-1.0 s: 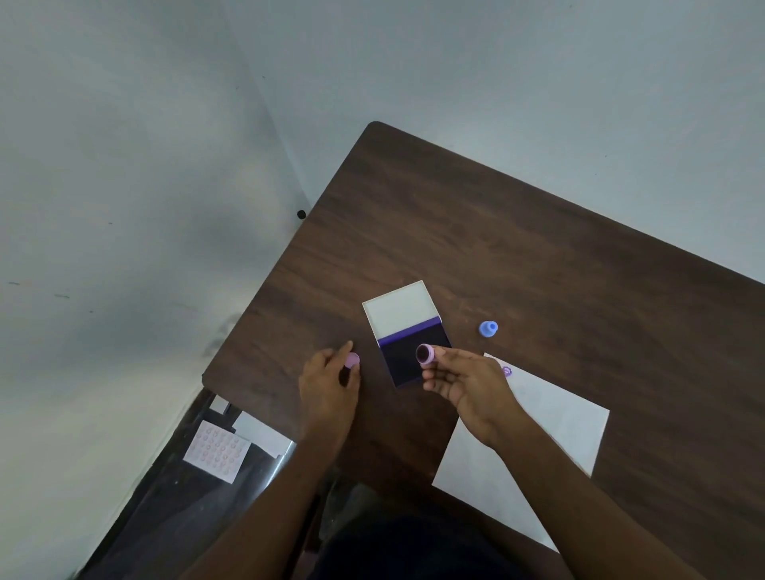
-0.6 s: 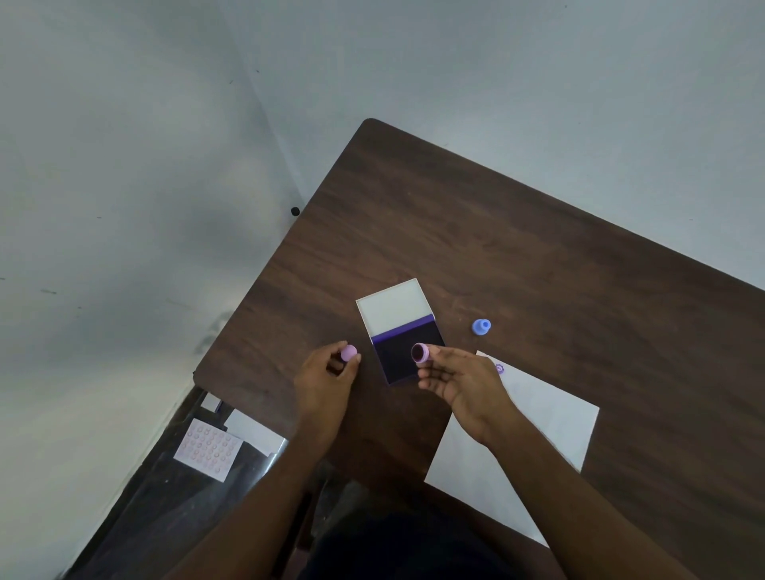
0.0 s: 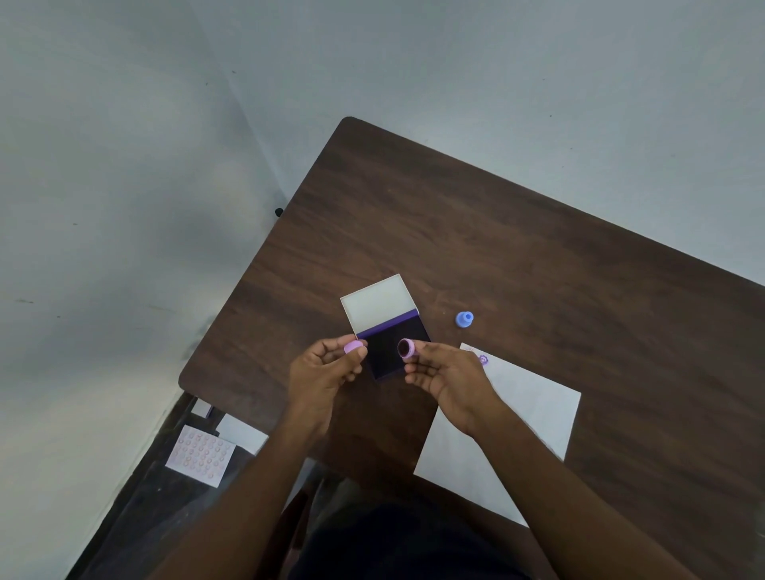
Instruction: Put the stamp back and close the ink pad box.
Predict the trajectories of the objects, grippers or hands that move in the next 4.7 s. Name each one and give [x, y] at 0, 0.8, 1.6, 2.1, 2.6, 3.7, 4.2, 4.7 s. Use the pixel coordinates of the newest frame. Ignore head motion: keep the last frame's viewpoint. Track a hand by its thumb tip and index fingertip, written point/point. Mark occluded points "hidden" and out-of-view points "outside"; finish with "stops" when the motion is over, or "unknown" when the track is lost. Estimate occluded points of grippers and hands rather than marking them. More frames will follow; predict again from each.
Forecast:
pink stamp: [408, 348] [401, 354] [428, 340] [449, 309] stops
pink stamp cap: [354, 347] [392, 354] [418, 340] hidden hidden hidden hidden hidden
purple ink pad box with white lid: [387, 325] [387, 325] [387, 325] [387, 325] [387, 325] [383, 321] [394, 336] [393, 343]
left hand: [362, 350]/[356, 339] [399, 366]/[389, 345] [405, 363]/[397, 343] [421, 341]/[414, 326] [393, 328]/[383, 315] [338, 312]/[334, 297] [332, 335]/[338, 321] [343, 359]/[352, 346]
right hand: [416, 346]/[408, 345] [407, 350]/[399, 351] [420, 335]/[430, 330] [456, 299]/[454, 312] [445, 302]/[452, 295] [410, 285]/[405, 275] [435, 308]/[427, 297] [433, 336]/[428, 331]

